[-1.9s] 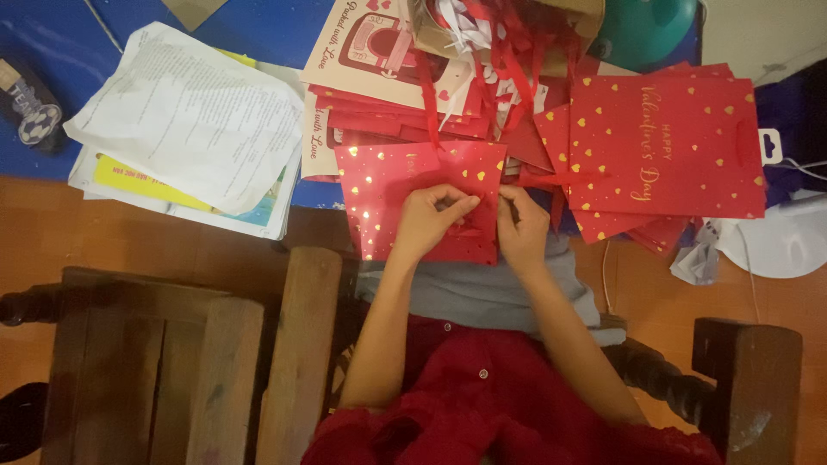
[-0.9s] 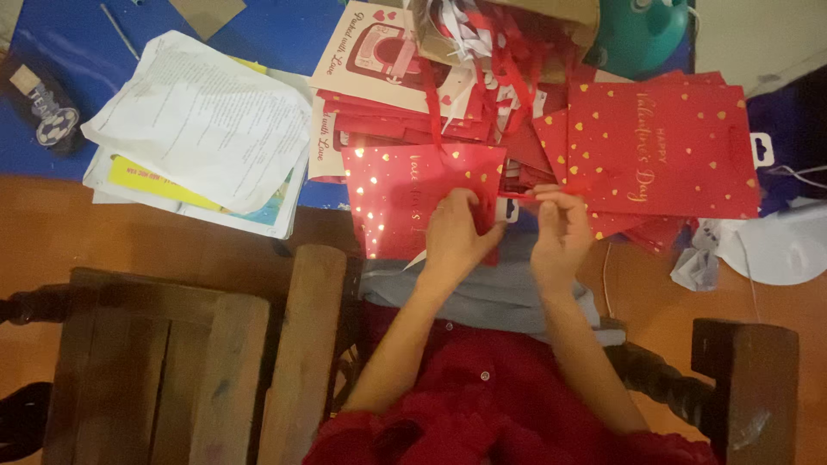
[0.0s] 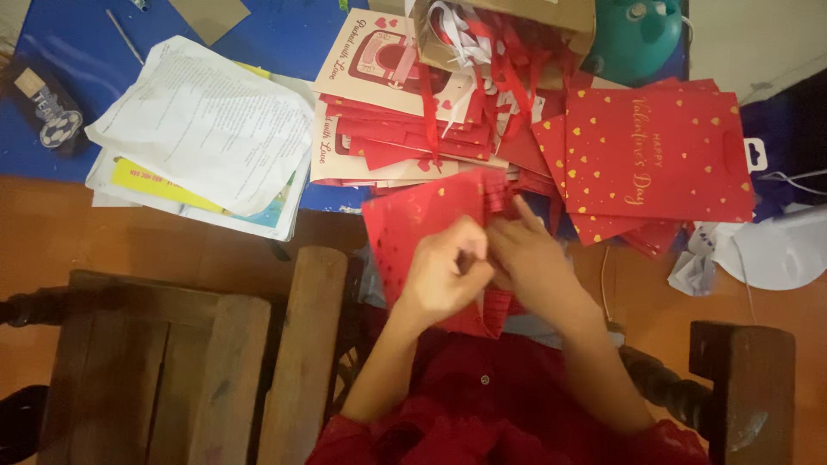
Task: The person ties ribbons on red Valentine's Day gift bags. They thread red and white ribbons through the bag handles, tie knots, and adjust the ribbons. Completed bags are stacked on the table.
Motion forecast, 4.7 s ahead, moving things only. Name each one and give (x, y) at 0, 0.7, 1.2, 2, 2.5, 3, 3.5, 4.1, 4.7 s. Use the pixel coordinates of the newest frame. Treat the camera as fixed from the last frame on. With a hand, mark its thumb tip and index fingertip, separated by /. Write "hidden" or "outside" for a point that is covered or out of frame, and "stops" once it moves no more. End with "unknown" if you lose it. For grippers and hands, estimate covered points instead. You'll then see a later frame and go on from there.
red Valentine's gift bag with gold hearts: (433, 245) (438, 242) (439, 237) (424, 177) (417, 194) stops
red ribbon: (496, 207) (509, 236) hidden hidden hidden hidden hidden hidden hidden
red ribbon: hidden hidden hidden hidden hidden hidden hidden (518, 129) (530, 150)
left hand: (483, 264)/(471, 257) (458, 240)/(444, 237) (467, 239)/(455, 237) (480, 224)/(468, 207) (478, 227)/(461, 206) (465, 216)/(458, 218) (466, 213)/(454, 220) (476, 218)/(470, 224) (471, 217)/(470, 213)
right hand: (492, 266)/(489, 245) (497, 288)/(469, 252) (559, 235)/(554, 212) (493, 195)/(498, 205) (515, 157)/(515, 147) (513, 149)/(516, 143) (520, 135)/(525, 127) (505, 140)/(513, 116) (501, 205)/(494, 192)

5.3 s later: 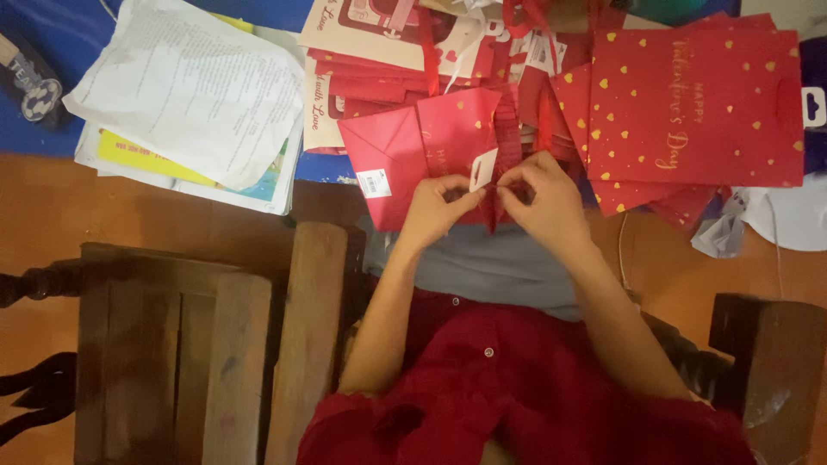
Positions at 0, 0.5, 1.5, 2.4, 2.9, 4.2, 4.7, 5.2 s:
red Valentine's gift bag with gold hearts: (426, 160) (429, 161) (428, 159) (427, 159) (430, 156) (436, 159) (436, 157) (437, 173)
red ribbon: (544, 129) (543, 136) (470, 182) (456, 176) (459, 199) (408, 205) (482, 184) (482, 199)
white ribbon: hidden hidden (440, 233) (439, 235) (431, 236) (371, 228) (396, 228) (385, 233)
left hand: (479, 194)/(478, 194) (482, 195)/(485, 185) (460, 172)/(465, 172) (446, 162)/(452, 173) (450, 173)/(454, 174) (342, 198)/(335, 201) (487, 154)/(488, 150) (486, 161)/(481, 157)
right hand: (503, 193)/(505, 183) (497, 192)/(499, 184) (500, 193)/(501, 184) (493, 212)/(502, 189) (505, 188)/(504, 179) (512, 173)/(517, 172) (513, 178)/(516, 161) (509, 191)/(511, 145)

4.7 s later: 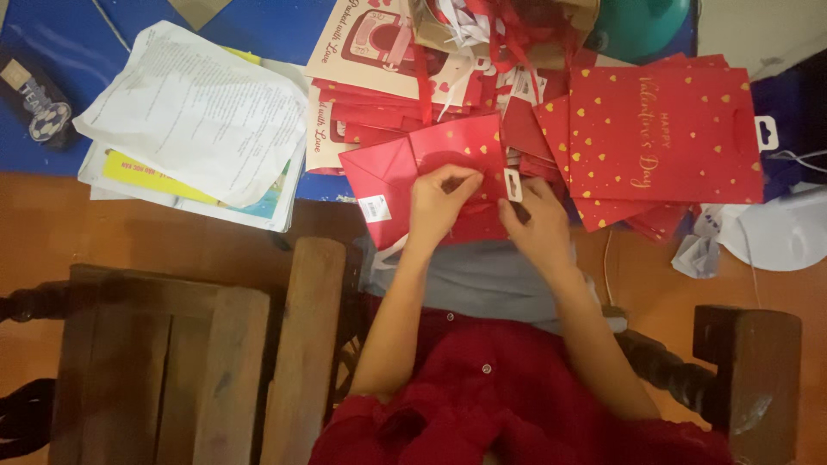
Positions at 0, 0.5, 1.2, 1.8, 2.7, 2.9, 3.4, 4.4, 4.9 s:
red Valentine's gift bag with gold hearts: (429, 181) (430, 195) (435, 209) (436, 216) stops
red ribbon: (473, 207) (473, 220) (478, 237) (475, 245) (475, 236) (473, 235) (469, 236) (481, 224) (479, 216)
white ribbon: (390, 249) (380, 253) (379, 252) (378, 256) (375, 255) (374, 255) (374, 258) stops
left hand: (477, 178)/(478, 175) (476, 184)/(472, 180) (488, 192)/(481, 188) (493, 204)/(483, 205) (485, 203)/(482, 209) (483, 199)/(479, 207) (481, 200)/(480, 202) (486, 211)/(493, 206) (474, 196)/(484, 192)
right hand: (502, 200)/(505, 184) (499, 213)/(499, 169) (524, 220)/(506, 189) (513, 199)/(516, 194) (521, 194)/(528, 176) (506, 210)/(508, 188) (501, 212)/(503, 188) (508, 202)/(503, 192) (497, 214)/(497, 199)

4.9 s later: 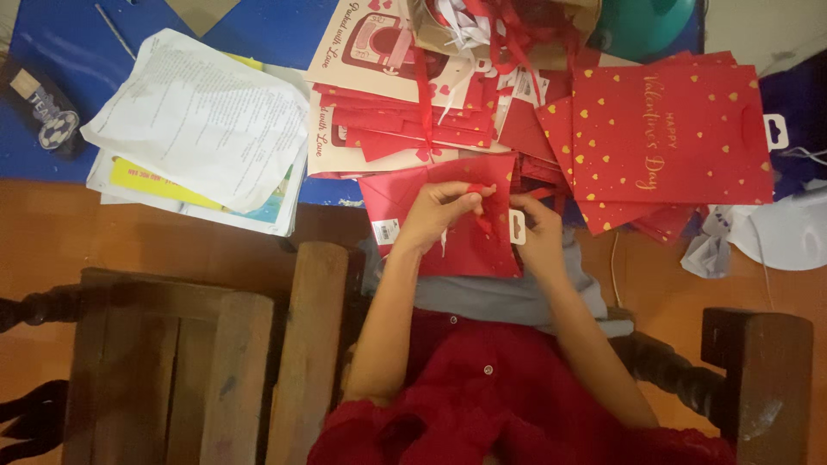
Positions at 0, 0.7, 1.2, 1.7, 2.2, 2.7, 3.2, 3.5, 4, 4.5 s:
red Valentine's gift bag with gold hearts: (439, 217) (442, 215) (439, 217) (441, 217) (440, 215) (441, 218) (446, 213) (448, 238) (449, 245) (447, 200)
red ribbon: (483, 217) (488, 220) (485, 211) (485, 223) (487, 220) (496, 209) (502, 212) (513, 217) (509, 232) hidden
white ribbon: (381, 264) (381, 262) (382, 262) (384, 260) (385, 259) (398, 252) (412, 252) (407, 281) (399, 295) hidden
left hand: (478, 197)/(488, 193) (489, 203)/(490, 212) (482, 196)/(492, 200) (490, 200)/(492, 201) (494, 202)/(493, 204) (514, 231)/(489, 190) (502, 238)/(491, 180) (504, 247)/(515, 195) (486, 239)/(491, 200) (497, 218)/(474, 183)
right hand: (502, 215)/(501, 200) (503, 212)/(504, 197) (507, 214)/(507, 197) (520, 208)/(525, 186) (514, 212)/(520, 193) (526, 207)/(522, 202) (519, 212)/(515, 206) (497, 234)/(508, 212) (513, 241)/(502, 225) (503, 257)/(528, 180)

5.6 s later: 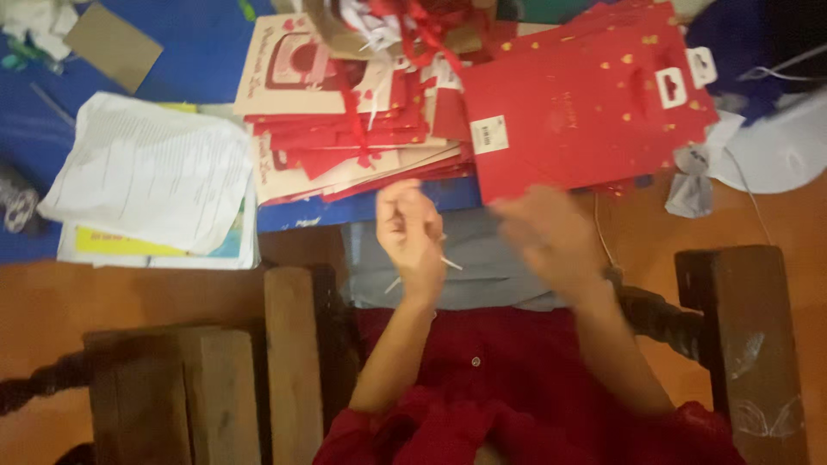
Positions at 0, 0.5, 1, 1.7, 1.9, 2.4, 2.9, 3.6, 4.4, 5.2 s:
cream 'Packed with Love' gift bag: (314, 65) (314, 65) (314, 65) (312, 61) (311, 60) (310, 59) (353, 139) (371, 146) (379, 171) (384, 176)
white ribbon: (446, 261) (450, 267) (492, 212) (481, 228) (481, 227) (482, 227) (486, 224) (456, 214) (447, 208) (429, 197)
left hand: (415, 192)/(416, 183) (395, 199)/(401, 190) (397, 179)/(396, 172) (391, 110)/(380, 93) (395, 109)/(385, 99) (396, 91)/(385, 100) (450, 191)/(416, 173) (429, 196)/(425, 184) (434, 210)/(435, 195) (407, 197)/(403, 195)
right hand: (503, 228)/(500, 206) (453, 265)/(443, 251) (562, 184)/(551, 173) (531, 191)/(521, 175) (523, 194)/(511, 180) (512, 198)/(501, 182) (486, 204)/(489, 185) (456, 209)/(456, 200) (454, 205)/(454, 198) (454, 201)/(458, 201)

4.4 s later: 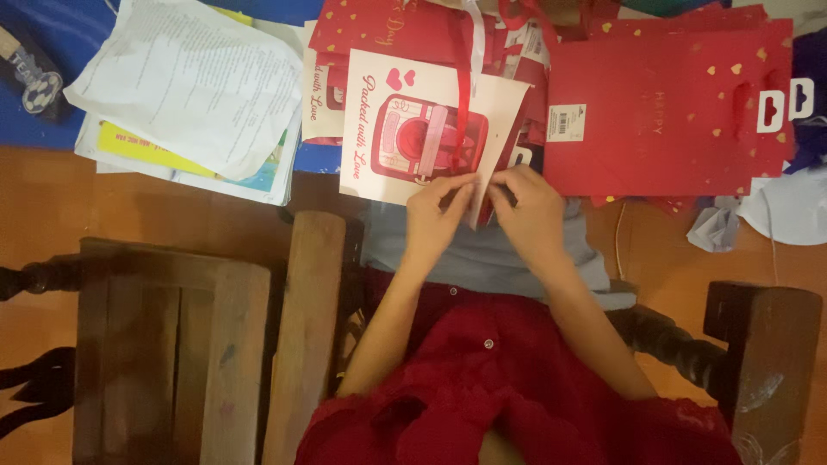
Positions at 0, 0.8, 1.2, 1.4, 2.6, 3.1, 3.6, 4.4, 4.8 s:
cream 'Packed with Love' gift bag: (429, 134) (429, 141) (431, 144) (430, 144) (424, 155) (421, 160) (416, 159) (419, 163) (425, 164)
white ribbon: (483, 189) (465, 174) (461, 166) (459, 176) (454, 178) (462, 194) (458, 199) (448, 214) (451, 200)
left hand: (469, 187)/(473, 173) (444, 169)/(440, 165) (464, 185)/(456, 159) (473, 188)/(470, 187) (452, 165)/(451, 146) (470, 161)/(465, 159) (465, 164)/(460, 162) (472, 166)/(463, 169) (463, 161)/(463, 162)
right hand: (491, 187)/(492, 180) (489, 184)/(492, 184) (494, 181)/(493, 182) (494, 184)/(492, 188) (495, 187)/(496, 174) (490, 194)/(500, 154) (487, 189)/(488, 151) (496, 161)/(495, 157) (517, 158)/(511, 146)

